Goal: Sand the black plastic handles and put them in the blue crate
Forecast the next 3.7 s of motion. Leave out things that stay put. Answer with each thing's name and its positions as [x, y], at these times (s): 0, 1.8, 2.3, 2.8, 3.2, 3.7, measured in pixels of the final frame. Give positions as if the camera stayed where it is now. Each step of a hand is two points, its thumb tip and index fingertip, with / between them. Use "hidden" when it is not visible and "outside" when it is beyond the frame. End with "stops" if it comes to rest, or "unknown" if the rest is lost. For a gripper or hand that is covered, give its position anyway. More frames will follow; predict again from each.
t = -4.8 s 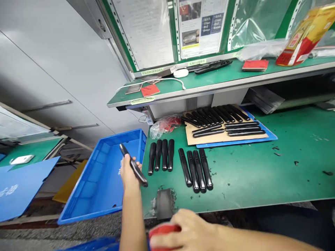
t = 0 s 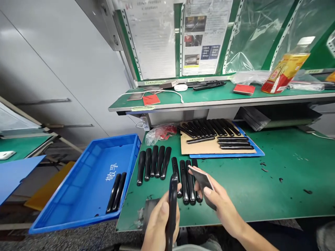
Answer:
red and gray sanding pad: [204, 185] hidden [187, 167] [209, 198] [199, 206] [171, 233]
black plastic handle: [172, 213] [163, 197] [158, 196] [161, 185] [167, 189] [161, 179]
left hand: [170, 201]/[180, 185] [158, 170]/[158, 160] [154, 169]/[154, 158] [150, 164]/[159, 154] [159, 164]/[167, 155] [155, 163]/[164, 156]

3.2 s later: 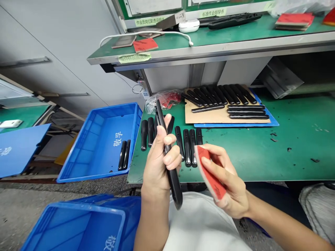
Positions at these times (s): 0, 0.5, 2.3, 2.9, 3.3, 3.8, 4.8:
red and gray sanding pad: [210, 174] [174, 196] hidden [195, 193] [168, 221] [230, 176] outside
black plastic handle: [169, 155] [162, 145] [146, 156] [155, 163] [147, 160] [176, 142] [179, 140]
left hand: [158, 127]/[168, 117] [154, 128]/[164, 120] [128, 141]/[133, 135] [141, 145]/[144, 145] [133, 138]/[144, 134] [180, 140]/[174, 135] [253, 125]/[254, 120]
right hand: [221, 198]/[203, 160] [180, 243]/[166, 230] unknown

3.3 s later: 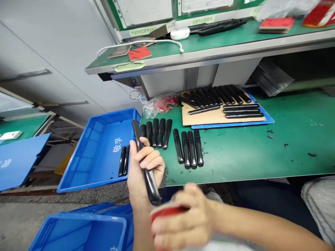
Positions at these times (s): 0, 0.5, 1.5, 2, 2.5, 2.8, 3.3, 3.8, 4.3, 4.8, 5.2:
red and gray sanding pad: [166, 222] [227, 175] [333, 178] [264, 177] [182, 175] [185, 146] [204, 154] [169, 156] [176, 182] [174, 149] [189, 113]
black plastic handle: [146, 163] [175, 145] [179, 143] stops
black plastic handle: hidden hidden [252, 123] [226, 138] [176, 167] [176, 171] [172, 169] [163, 169] [155, 168] [169, 186] [169, 182]
left hand: [131, 142]/[141, 138] [179, 143]/[173, 138] [250, 125]/[250, 120] [191, 137]/[186, 127] [172, 143]/[178, 142] [173, 155]/[178, 149] [165, 148]/[174, 150] unknown
right hand: [179, 210]/[169, 211] [232, 167]/[225, 158] [296, 140]/[282, 138] unknown

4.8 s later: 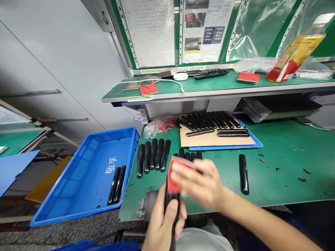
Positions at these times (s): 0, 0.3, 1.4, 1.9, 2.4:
red and gray sanding pad: [178, 175] [189, 141] hidden hidden [209, 166]
black plastic handle: [172, 213] [172, 208] [174, 177] [170, 185] hidden
left hand: [176, 195]/[177, 184] [178, 197]/[183, 204] [177, 175]/[187, 169] [162, 159]/[168, 153] unknown
right hand: [189, 179]/[179, 165] [193, 161]/[181, 154] unknown

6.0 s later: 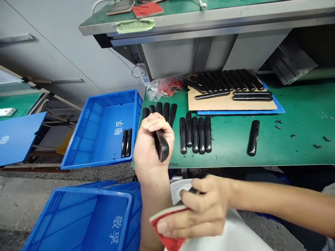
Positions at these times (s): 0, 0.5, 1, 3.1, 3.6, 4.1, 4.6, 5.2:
red and gray sanding pad: [169, 227] [211, 161] [233, 129] [224, 108] [223, 44] [250, 152] [234, 161] [184, 171]
black plastic handle: [161, 142] [161, 132] hidden [188, 134] stops
black plastic handle: [253, 137] [253, 137] [253, 137] hidden [190, 155] [174, 158] [172, 153] [178, 164]

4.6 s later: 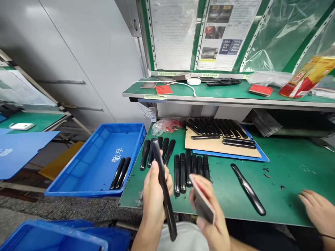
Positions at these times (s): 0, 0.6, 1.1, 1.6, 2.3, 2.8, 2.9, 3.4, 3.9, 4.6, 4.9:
red and gray sanding pad: [203, 201] [171, 207] [187, 192] [215, 164] [202, 194] outside [166, 246] [200, 192] [172, 224] [194, 198] [180, 196]
black plastic handle: [164, 190] [166, 202] hidden hidden [165, 181] [166, 184] [162, 174] [154, 176] [157, 178] [162, 177] [160, 178]
left hand: [159, 160]/[162, 153] [169, 173]/[179, 169] unknown
right hand: [198, 212]/[196, 187] [180, 199]/[167, 192] [198, 185]/[188, 175] [209, 166]/[198, 153] [204, 210]/[195, 180] outside outside [202, 215]/[198, 183] [184, 174]/[184, 158] [200, 198]/[192, 179] [175, 196]/[183, 176]

